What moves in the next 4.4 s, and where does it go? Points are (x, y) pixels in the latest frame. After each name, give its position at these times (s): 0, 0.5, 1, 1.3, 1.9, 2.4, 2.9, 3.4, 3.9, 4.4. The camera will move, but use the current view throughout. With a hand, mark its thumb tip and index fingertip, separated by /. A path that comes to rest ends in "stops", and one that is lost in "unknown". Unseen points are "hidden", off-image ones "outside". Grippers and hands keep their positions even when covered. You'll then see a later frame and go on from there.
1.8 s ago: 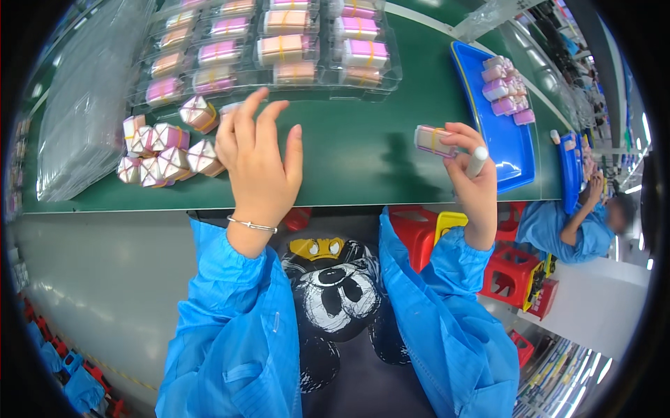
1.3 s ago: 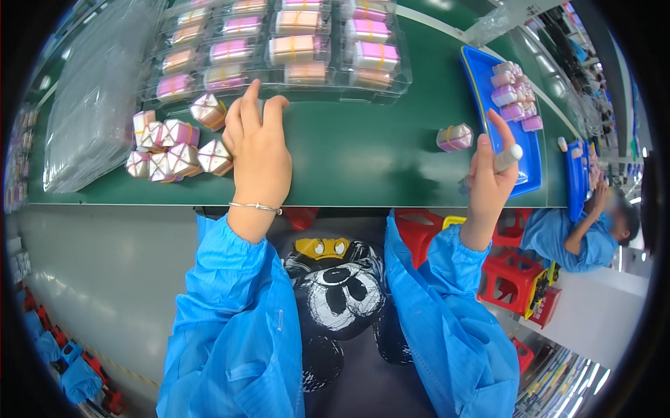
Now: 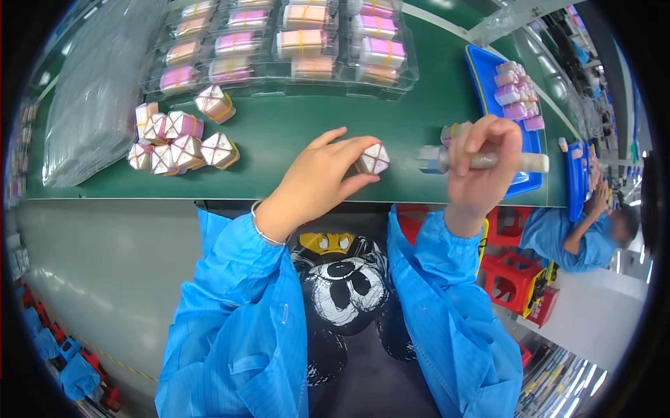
hand tool with tape-wrapped handle and flat metal tip: (484, 161) (419, 140) (413, 149) (416, 147) (410, 142) (437, 142) (428, 160) (385, 141) (393, 150) (416, 159)
rubber-banded bundle of pink and white pieces: (372, 158) (360, 160) (353, 160) (347, 161) (334, 163) (351, 163) (321, 150) (322, 152) (320, 158) (336, 141)
left hand: (373, 181)/(380, 142) (367, 178)/(370, 145) (366, 176)/(369, 154) (370, 179)/(371, 151) (374, 176)/(370, 145) (374, 181)/(372, 138) (260, 112)/(349, 110) (264, 118)/(335, 101) (279, 133)/(332, 105) (307, 133)/(328, 102)
right hand: (517, 137)/(490, 127) (401, 120)/(380, 135) (392, 128)/(389, 153) (404, 124)/(400, 154) (400, 113)/(399, 146) (463, 113)/(450, 142) (419, 130)/(405, 139) (349, 119)/(341, 134) (364, 138)/(344, 134) (376, 166)/(370, 129)

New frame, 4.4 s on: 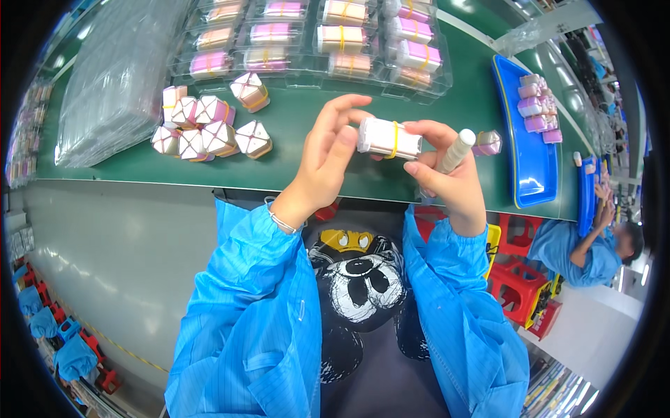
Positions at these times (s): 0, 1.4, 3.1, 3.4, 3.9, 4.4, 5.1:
hand tool with tape-wrapped handle and flat metal tip: (448, 163) (470, 148) (425, 134) (427, 141) (491, 153) (425, 157) (430, 162)
rubber-banded bundle of pink and white pieces: (389, 138) (381, 154) (376, 157) (375, 157) (381, 157) (382, 151) (392, 181)
left hand: (349, 127)/(367, 100) (397, 172)/(392, 137) (392, 174)/(384, 150) (391, 174)/(387, 150) (398, 174)/(392, 130) (395, 189)/(373, 115) (384, 211)/(380, 143)
right hand: (409, 167)/(406, 130) (488, 120)/(472, 81) (399, 115)/(379, 111) (400, 121)/(380, 116) (497, 119)/(480, 104) (385, 156)/(385, 131) (413, 143)/(386, 155)

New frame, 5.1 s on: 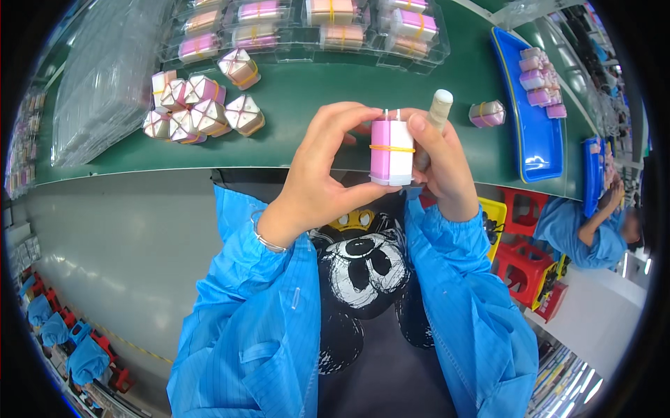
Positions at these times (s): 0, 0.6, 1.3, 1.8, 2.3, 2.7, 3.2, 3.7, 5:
hand tool with tape-wrapped handle and flat metal tip: (431, 131) (428, 131) (507, 126) (474, 116) (433, 101) (430, 104) (429, 98) (513, 112) (436, 98)
rubber-banded bundle of pink and white pieces: (392, 150) (391, 148) (463, 99) stops
rubber-banded bundle of pink and white pieces: (244, 115) (244, 115) (270, 113) (381, 127) (377, 126) (375, 129) (375, 129) (382, 127) (363, 119)
left hand: (386, 185)/(377, 111) (393, 180)/(393, 106) (275, 128)/(263, 89) (378, 145)/(386, 105) (380, 144)/(381, 109) (388, 147)/(385, 112) (388, 144)/(384, 113) (390, 151)/(385, 106) (371, 140)/(360, 85)
right hand: (412, 110)/(385, 125) (395, 129)/(378, 116) (477, 110)/(495, 90) (503, 91)/(468, 47) (427, 77)/(391, 67) (410, 79)/(397, 80) (400, 75)/(397, 80) (533, 80)/(513, 79) (447, 58)/(414, 59)

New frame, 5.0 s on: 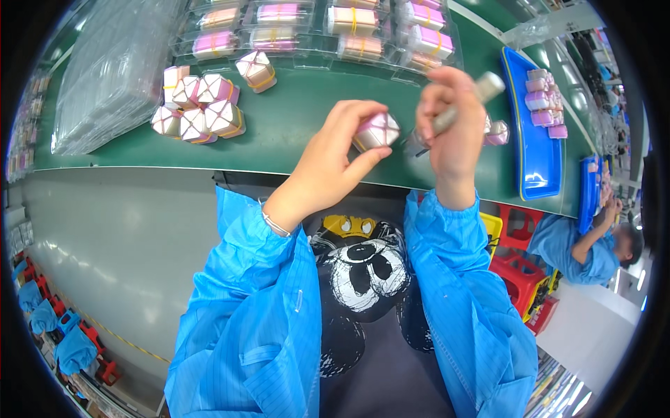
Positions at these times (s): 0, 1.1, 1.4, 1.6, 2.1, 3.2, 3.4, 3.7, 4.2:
hand tool with tape-wrapped handle and flat metal tip: (448, 117) (452, 151) (459, 155) (504, 148) (467, 150) (437, 132) (442, 134) (445, 137) (436, 136)
rubber-banded bundle of pink and white pieces: (376, 132) (378, 142) (378, 143) (362, 134) (316, 129) (391, 138) (394, 137) (397, 141) (387, 127)
left hand: (381, 152)/(374, 98) (381, 160)/(381, 123) (380, 159)/(380, 121) (375, 151)/(374, 114) (272, 93)/(353, 99) (352, 131)/(368, 108) (351, 129)/(366, 108) (352, 130)/(367, 108) (391, 158)/(384, 108)
right hand: (462, 79)/(429, 77) (468, 153)/(440, 152) (492, 154)/(453, 155) (553, 139)/(517, 140) (481, 121)/(459, 138) (404, 123)/(392, 105) (417, 125)/(398, 101) (426, 132)/(402, 107) (400, 143)/(392, 109)

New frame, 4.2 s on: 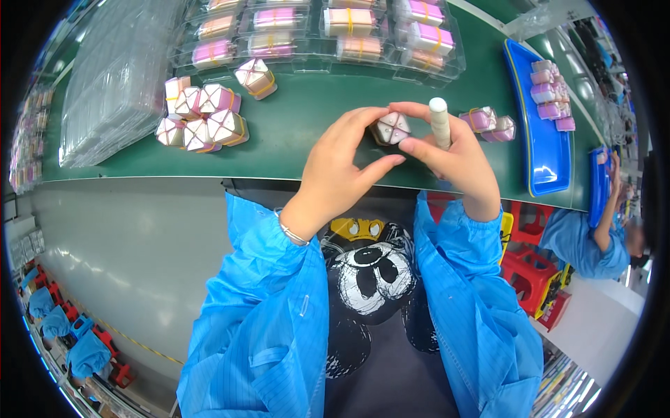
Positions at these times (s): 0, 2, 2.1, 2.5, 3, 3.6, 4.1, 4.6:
hand tool with tape-wrapped handle and flat metal tip: (441, 136) (445, 133) (441, 133) (404, 129) (423, 132) (485, 139) (480, 117) (539, 155)
rubber-banded bundle of pink and white pieces: (390, 129) (351, 141) (350, 144) (357, 147) (377, 147) (453, 112) (461, 109) (463, 109)
rubber-banded bundle of pink and white pieces: (227, 127) (227, 127) (227, 127) (227, 127) (227, 127) (227, 127) (228, 128) (395, 129)
left hand: (396, 159)/(386, 110) (315, 109)/(359, 98) (313, 110)/(357, 99) (303, 116)/(354, 103) (377, 159)/(340, 99) (233, 141)/(211, 116) (239, 139)/(217, 110) (397, 153)/(399, 109)
right hand: (404, 144)/(395, 110) (422, 106)/(408, 105) (418, 107)/(403, 106) (371, 113)/(360, 118) (407, 112)/(373, 114) (452, 128)/(460, 91) (469, 107)/(482, 83) (566, 135)/(557, 111)

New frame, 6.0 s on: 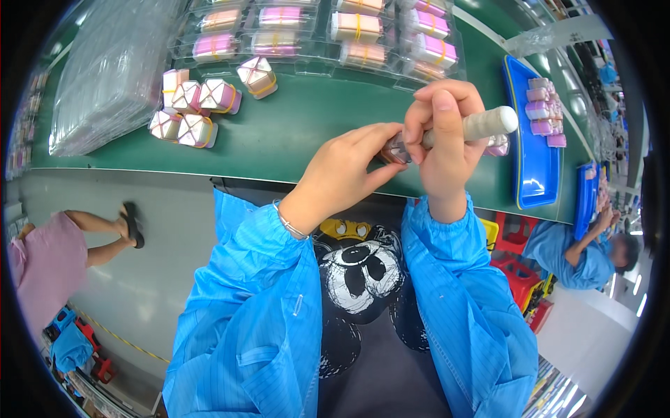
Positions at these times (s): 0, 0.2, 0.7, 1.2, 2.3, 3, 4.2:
hand tool with tape-wrapped handle and flat metal tip: (452, 132) (454, 132) (457, 130) (461, 150) (476, 152) (466, 166) (420, 147)
rubber-banded bundle of pink and white pieces: (395, 148) (397, 150) (395, 146) (353, 128) (384, 144) (385, 147) (323, 124)
left hand: (397, 166)/(397, 133) (397, 166)/(398, 135) (396, 164)/(397, 129) (316, 93)/(369, 93) (390, 163)/(385, 125) (389, 165)/(388, 129) (264, 85)/(345, 83)
right hand: (442, 96)/(423, 94) (439, 95)/(422, 95) (452, 95)/(431, 97) (458, 116)/(439, 113) (508, 140)/(466, 111) (449, 155)/(427, 150) (397, 125)/(386, 129)

